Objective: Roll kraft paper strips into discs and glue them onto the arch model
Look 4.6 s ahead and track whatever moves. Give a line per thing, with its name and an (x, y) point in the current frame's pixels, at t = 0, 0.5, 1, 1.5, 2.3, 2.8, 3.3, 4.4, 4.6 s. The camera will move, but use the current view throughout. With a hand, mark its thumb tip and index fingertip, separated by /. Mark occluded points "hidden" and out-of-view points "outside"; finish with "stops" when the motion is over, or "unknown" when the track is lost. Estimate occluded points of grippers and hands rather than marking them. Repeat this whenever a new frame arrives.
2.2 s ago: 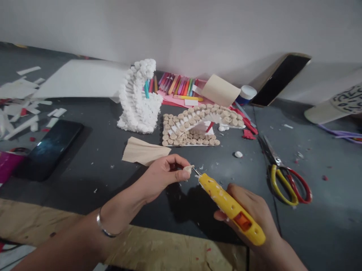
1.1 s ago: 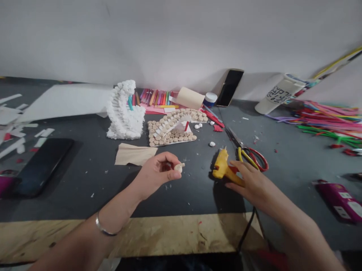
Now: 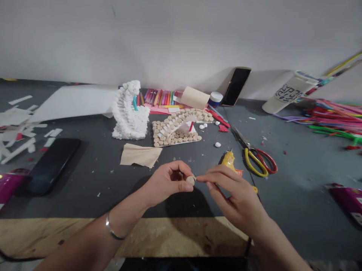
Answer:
yellow hot glue gun: (230, 162) (230, 162) (230, 162) (230, 162) (230, 162) (230, 162) (230, 162) (235, 165) (257, 168)
rolled kraft paper disc: (191, 181) (190, 182) (191, 182) (190, 183) (190, 182) (190, 181) (189, 178) (184, 161) (180, 158)
left hand: (197, 188)/(189, 179) (198, 191)/(189, 181) (198, 190)/(189, 181) (198, 191)/(189, 181) (197, 189)/(189, 181) (198, 188)/(188, 180) (198, 184)/(188, 177) (183, 163)/(183, 164) (180, 158)/(179, 160)
right hand: (212, 183)/(198, 181) (211, 185)/(197, 184) (212, 187)/(198, 185) (212, 190)/(198, 187) (210, 189)/(197, 186) (209, 188)/(196, 185) (208, 186)/(194, 181) (239, 177)/(239, 169) (243, 186)/(234, 178)

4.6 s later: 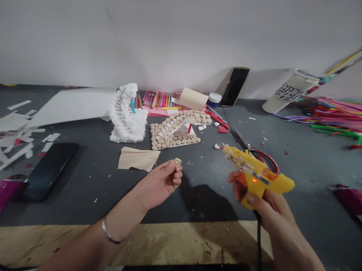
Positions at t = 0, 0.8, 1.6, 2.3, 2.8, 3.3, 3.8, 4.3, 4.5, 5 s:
yellow hot glue gun: (257, 173) (216, 201) (211, 207) (212, 207) (215, 206) (212, 203) (221, 202) (217, 205) stops
left hand: (178, 163)/(177, 165) (176, 166)/(177, 171) (176, 166)/(179, 171) (176, 166)/(178, 171) (175, 166)/(177, 174) stops
right hand: (243, 190)/(234, 182) (204, 204)/(213, 213) (197, 203)/(211, 215) (199, 203)/(212, 215) (204, 201)/(216, 216) (206, 217)/(204, 210) (208, 206)/(209, 205) (202, 202)/(211, 211) stops

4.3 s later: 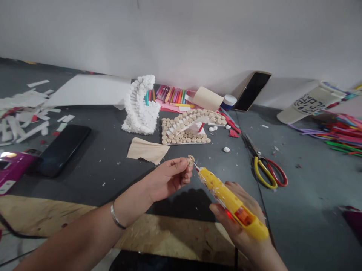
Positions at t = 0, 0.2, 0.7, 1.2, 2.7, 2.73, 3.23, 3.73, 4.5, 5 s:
yellow hot glue gun: (232, 203) (231, 203) (229, 203) (228, 201) (227, 203) (226, 203) (228, 203) (230, 203) (235, 194) (238, 198)
rolled kraft paper disc: (191, 160) (191, 160) (191, 161) (191, 160) (190, 161) (190, 161) (191, 161) (191, 161) (194, 171) (195, 172)
left hand: (190, 160)/(188, 169) (189, 161)/(188, 169) (190, 161)/(187, 169) (189, 160)/(187, 169) (188, 161)/(187, 169) (188, 161)/(188, 168) (190, 162)/(187, 168) (190, 162)/(186, 168) (199, 175)/(192, 171) (198, 175)/(193, 174)
right hand: (212, 199)/(219, 210) (211, 196)/(220, 210) (210, 197)/(217, 209) (209, 198)/(219, 209) (207, 197)/(215, 209) (207, 198)/(214, 209) (208, 198)/(215, 210) (210, 200)/(218, 211) (219, 198)/(223, 204) unknown

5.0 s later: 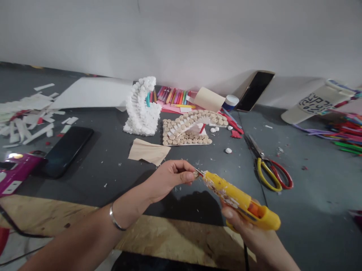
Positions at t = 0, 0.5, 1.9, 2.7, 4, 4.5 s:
yellow hot glue gun: (240, 200) (242, 204) (241, 206) (231, 209) (224, 187) (227, 173)
rolled kraft paper disc: (195, 174) (195, 176) (194, 176) (190, 164) (189, 158) (187, 165)
left hand: (198, 177)/(194, 175) (196, 176)/(193, 178) (197, 176)/(193, 177) (188, 162)/(188, 170) (188, 157)/(186, 164) (185, 166)/(186, 165)

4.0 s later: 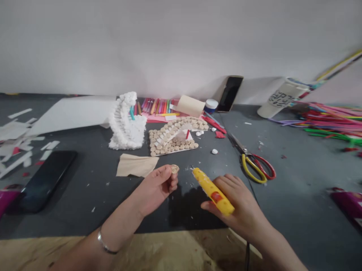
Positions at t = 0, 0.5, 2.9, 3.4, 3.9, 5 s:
yellow hot glue gun: (213, 191) (215, 176) (182, 168) (183, 164) (181, 165) (186, 175)
long translucent glue stick: hidden hidden (231, 117) (312, 168) (302, 191) (302, 207)
left hand: (173, 169)/(174, 175) (175, 176)/(176, 174) (186, 179)/(186, 172) (184, 168)/(186, 163) (184, 173)/(185, 164) (194, 193)/(195, 178)
right hand: (202, 199)/(216, 200) (225, 183)/(221, 178) (230, 119)/(233, 121) (222, 156)/(221, 159) (217, 163)/(218, 165) (220, 178)/(221, 182)

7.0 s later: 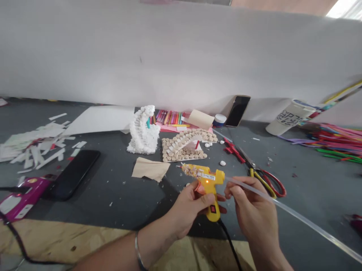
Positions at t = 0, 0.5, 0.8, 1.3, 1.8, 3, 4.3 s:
yellow hot glue gun: (206, 182) (231, 184) (245, 179) (242, 179) (240, 179) (227, 193) (227, 196)
rolled kraft paper disc: (188, 185) (188, 185) (188, 185) (190, 186) (192, 187) (189, 171) (188, 172)
long translucent glue stick: (294, 213) (305, 233) (323, 219) (331, 214) (327, 207) (295, 228) (292, 231)
left hand: (220, 197)/(218, 186) (234, 218)/(235, 214) (199, 216)/(201, 217) (189, 188)/(193, 181) (188, 187)/(192, 190) (190, 167)/(190, 169) (188, 166)/(190, 172)
right hand: (230, 184)/(232, 182) (232, 194)/(224, 199) (244, 185)/(233, 187) (232, 186)/(228, 190) (233, 184)/(235, 200) (214, 199)/(212, 198) (209, 201)/(221, 206)

